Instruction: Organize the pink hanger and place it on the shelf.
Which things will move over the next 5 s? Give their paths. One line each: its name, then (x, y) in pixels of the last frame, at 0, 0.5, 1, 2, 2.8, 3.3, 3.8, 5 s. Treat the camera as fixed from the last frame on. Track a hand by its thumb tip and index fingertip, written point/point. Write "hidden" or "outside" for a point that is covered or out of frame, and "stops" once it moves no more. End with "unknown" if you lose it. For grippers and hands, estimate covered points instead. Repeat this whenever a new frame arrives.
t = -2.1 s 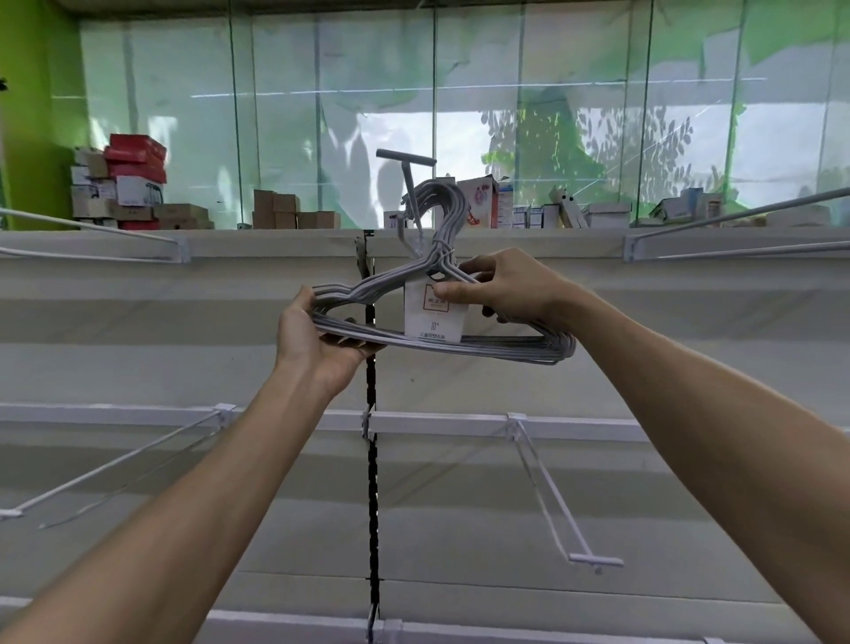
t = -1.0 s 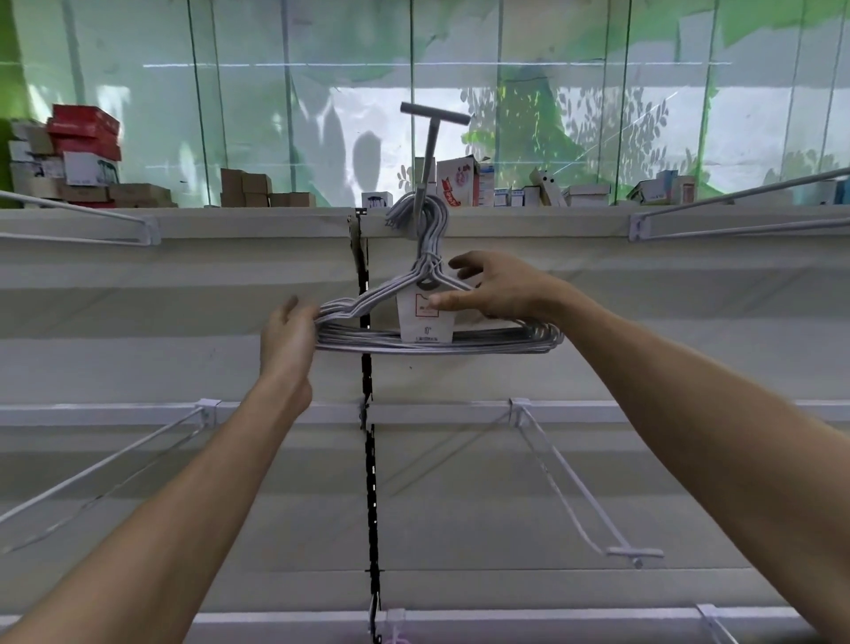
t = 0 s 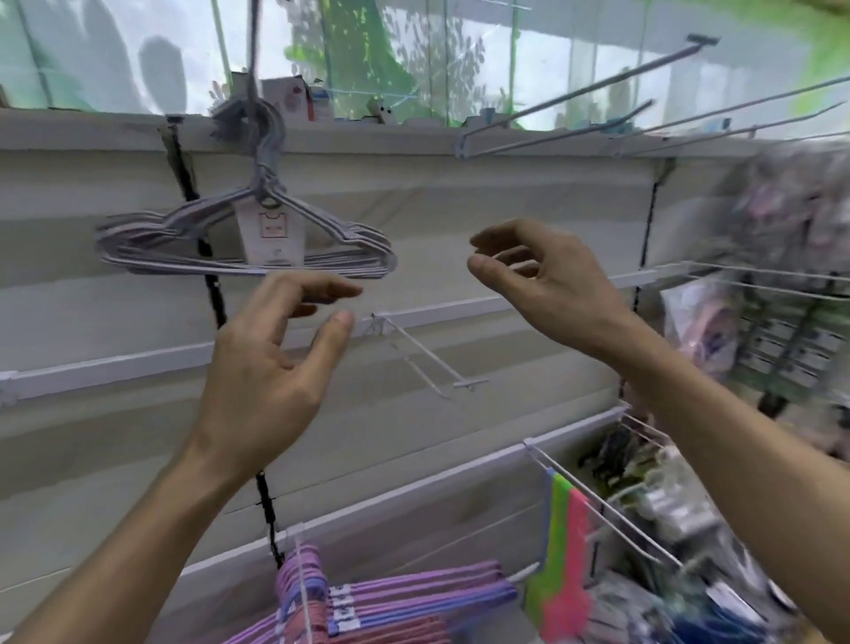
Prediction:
left hand: (346, 316)/(355, 288) outside outside outside outside outside outside outside
right hand: (472, 255)/(471, 239) outside outside outside outside outside outside outside

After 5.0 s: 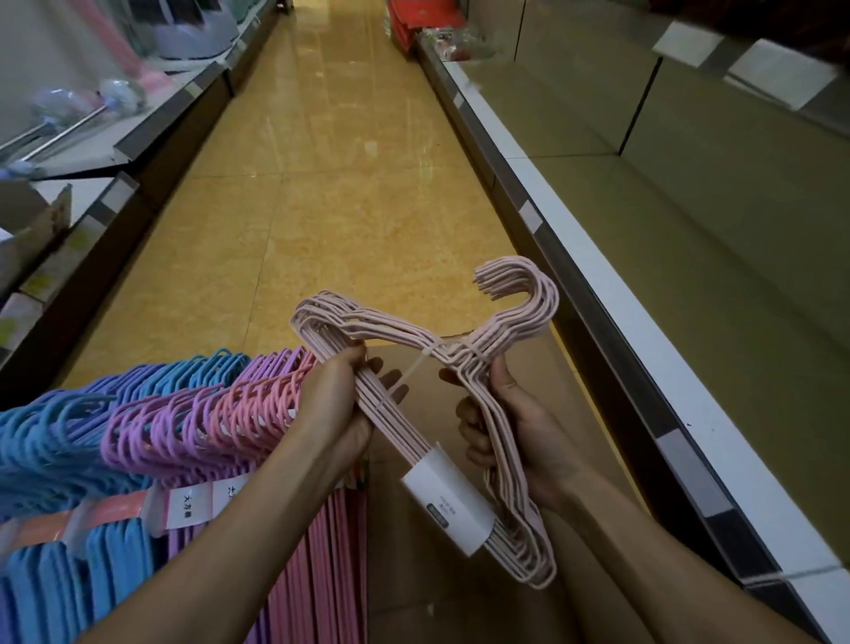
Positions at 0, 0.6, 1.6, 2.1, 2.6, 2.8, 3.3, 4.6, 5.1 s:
bundle of pale pink wire hangers: (445, 405) (422, 357) hidden hidden hidden hidden hidden hidden hidden
left hand: (369, 350)/(381, 345) (348, 323)/(354, 316) unknown
right hand: (488, 353)/(441, 378) (450, 360)/(446, 352) unknown

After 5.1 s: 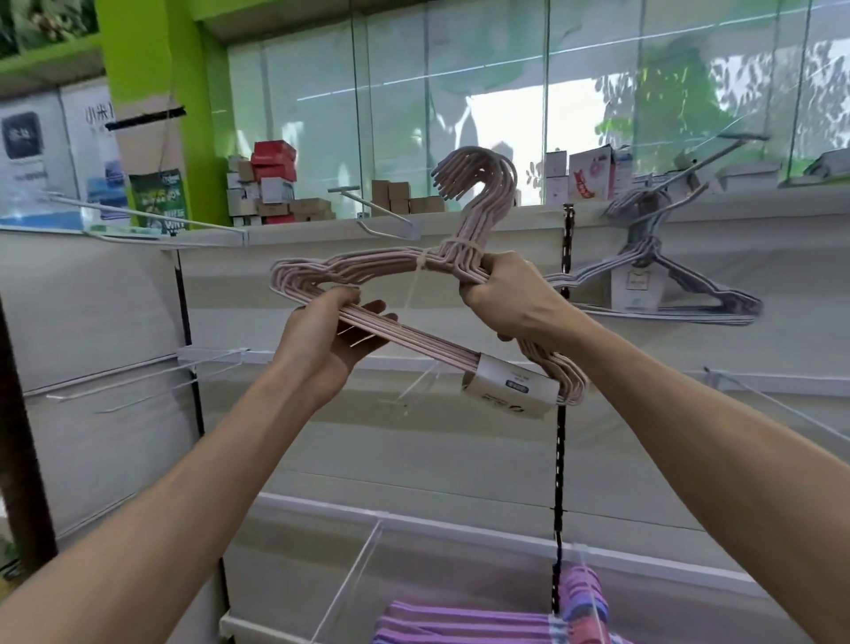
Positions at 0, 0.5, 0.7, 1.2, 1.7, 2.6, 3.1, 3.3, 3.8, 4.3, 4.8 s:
bundle of pale pink wire hangers: (438, 295) (409, 281) (404, 276) (401, 274) (409, 283) (400, 288) (380, 290) (380, 290) hidden hidden hidden
left hand: (364, 297)/(366, 302) (358, 294)/(358, 294) (358, 292)/(358, 291) (363, 294)/(363, 293) (376, 307)/(375, 306) (375, 327)/(384, 335) (381, 324)/(396, 330) (398, 332)/(417, 338) (733, 489)/(774, 504) unknown
right hand: (469, 284)/(453, 290) (433, 269)/(429, 276) (427, 265)/(424, 270) (423, 266)/(424, 272) (429, 276)/(423, 281) (420, 281)/(433, 260) (455, 300)/(462, 290) (507, 304)/(509, 297) outside unknown

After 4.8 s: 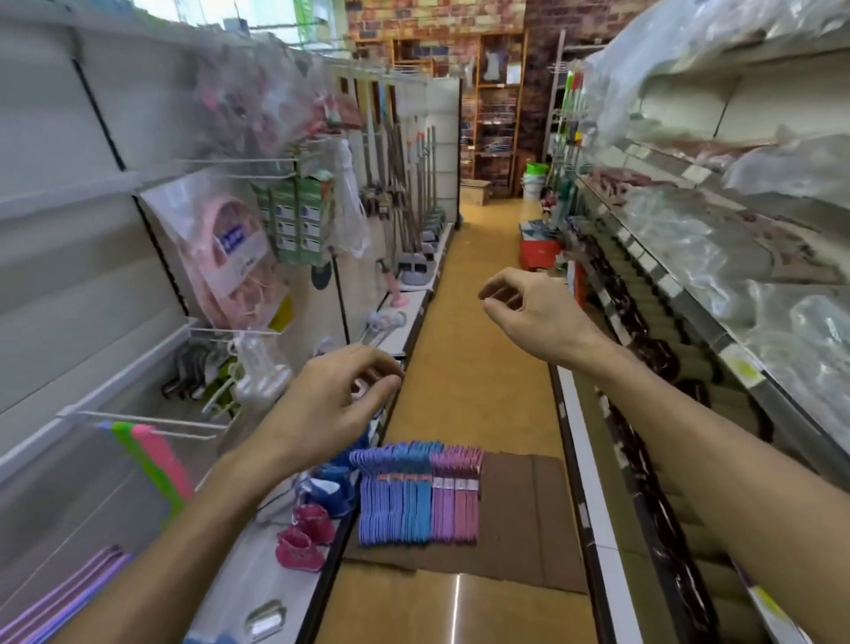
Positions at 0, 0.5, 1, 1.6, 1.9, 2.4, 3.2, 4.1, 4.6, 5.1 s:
bundle of bright pink hangers with colorful label: (467, 494) (467, 494) (467, 494) (467, 494) (467, 494) (468, 493) (493, 494) (490, 487) (494, 483) (478, 480)
left hand: (395, 382)/(398, 378) (427, 318)/(432, 318) (447, 381)/(452, 379) (452, 459)/(457, 459) (457, 462)/(461, 454) (462, 469)/(473, 454) (483, 477)/(495, 461) (480, 463)/(481, 450) (475, 464)/(469, 466) (460, 452)/(462, 461)
right hand: (486, 298)/(482, 297) (503, 308)/(501, 308) (499, 394)/(502, 390) (490, 479)/(492, 476) (477, 495)/(487, 494) (465, 503)/(465, 504) (485, 495)/(509, 487) (484, 484)/(500, 475) (498, 489)/(501, 483) (483, 490)/(484, 484)

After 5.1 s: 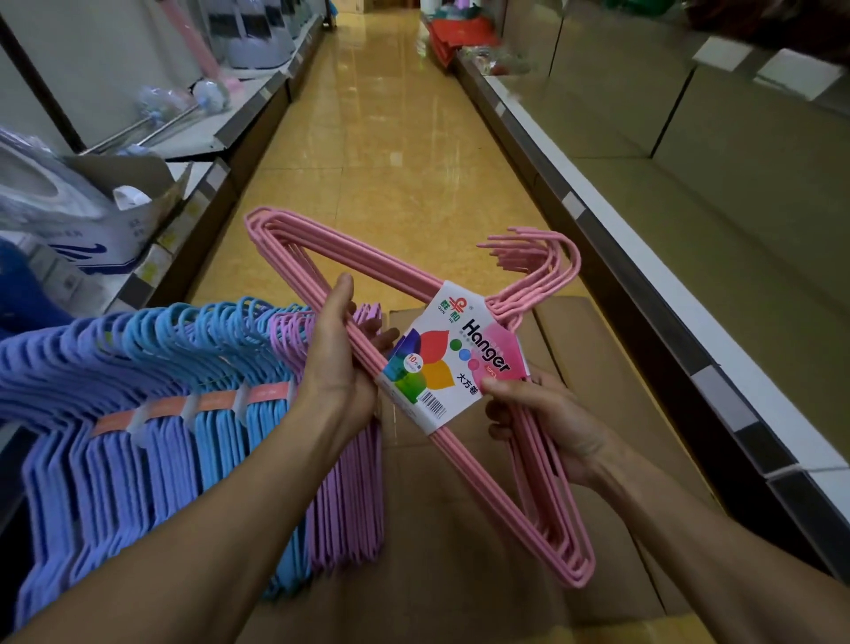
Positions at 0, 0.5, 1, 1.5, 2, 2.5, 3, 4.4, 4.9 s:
bundle of bright pink hangers with colorful label: (449, 361) (404, 57) hidden hidden hidden hidden hidden hidden hidden
left hand: (360, 271)/(375, 309) (191, 30)/(213, 37) unknown
right hand: (477, 394)/(465, 370) (474, 139)/(462, 106) unknown

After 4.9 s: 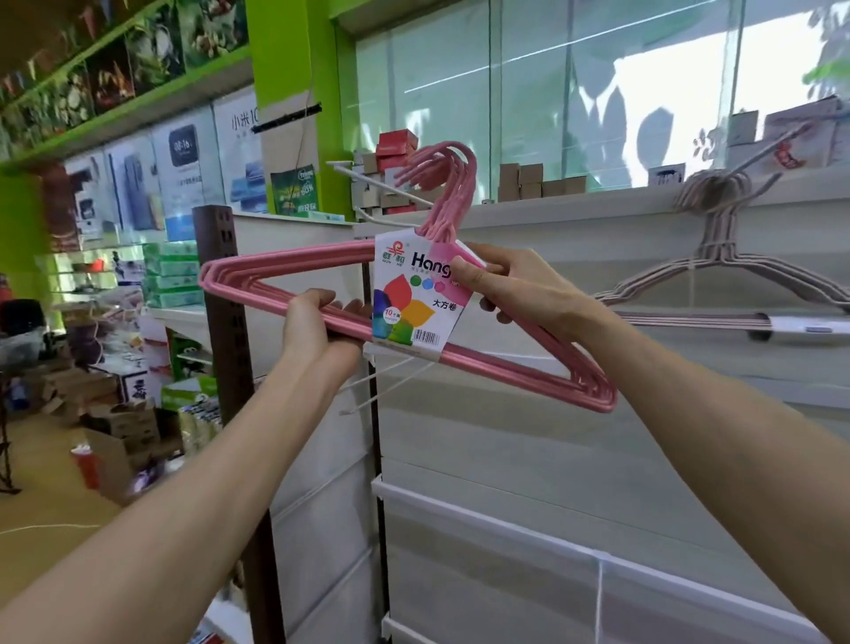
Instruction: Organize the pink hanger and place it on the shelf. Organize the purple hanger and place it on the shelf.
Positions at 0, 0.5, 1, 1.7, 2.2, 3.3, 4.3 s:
bundle of bright pink hangers with colorful label: (418, 295) (412, 265) (414, 283) (426, 286) (401, 287) (535, 327) hidden
left hand: (343, 296)/(341, 298) (365, 280)/(369, 281) (373, 301)/(375, 300) (397, 303)/(400, 307) (378, 310)/(386, 325) outside unknown
right hand: (452, 262)/(444, 246) (426, 229)/(425, 224) (432, 257)/(435, 248) (435, 268)/(447, 256) (438, 253)/(463, 243) outside unknown

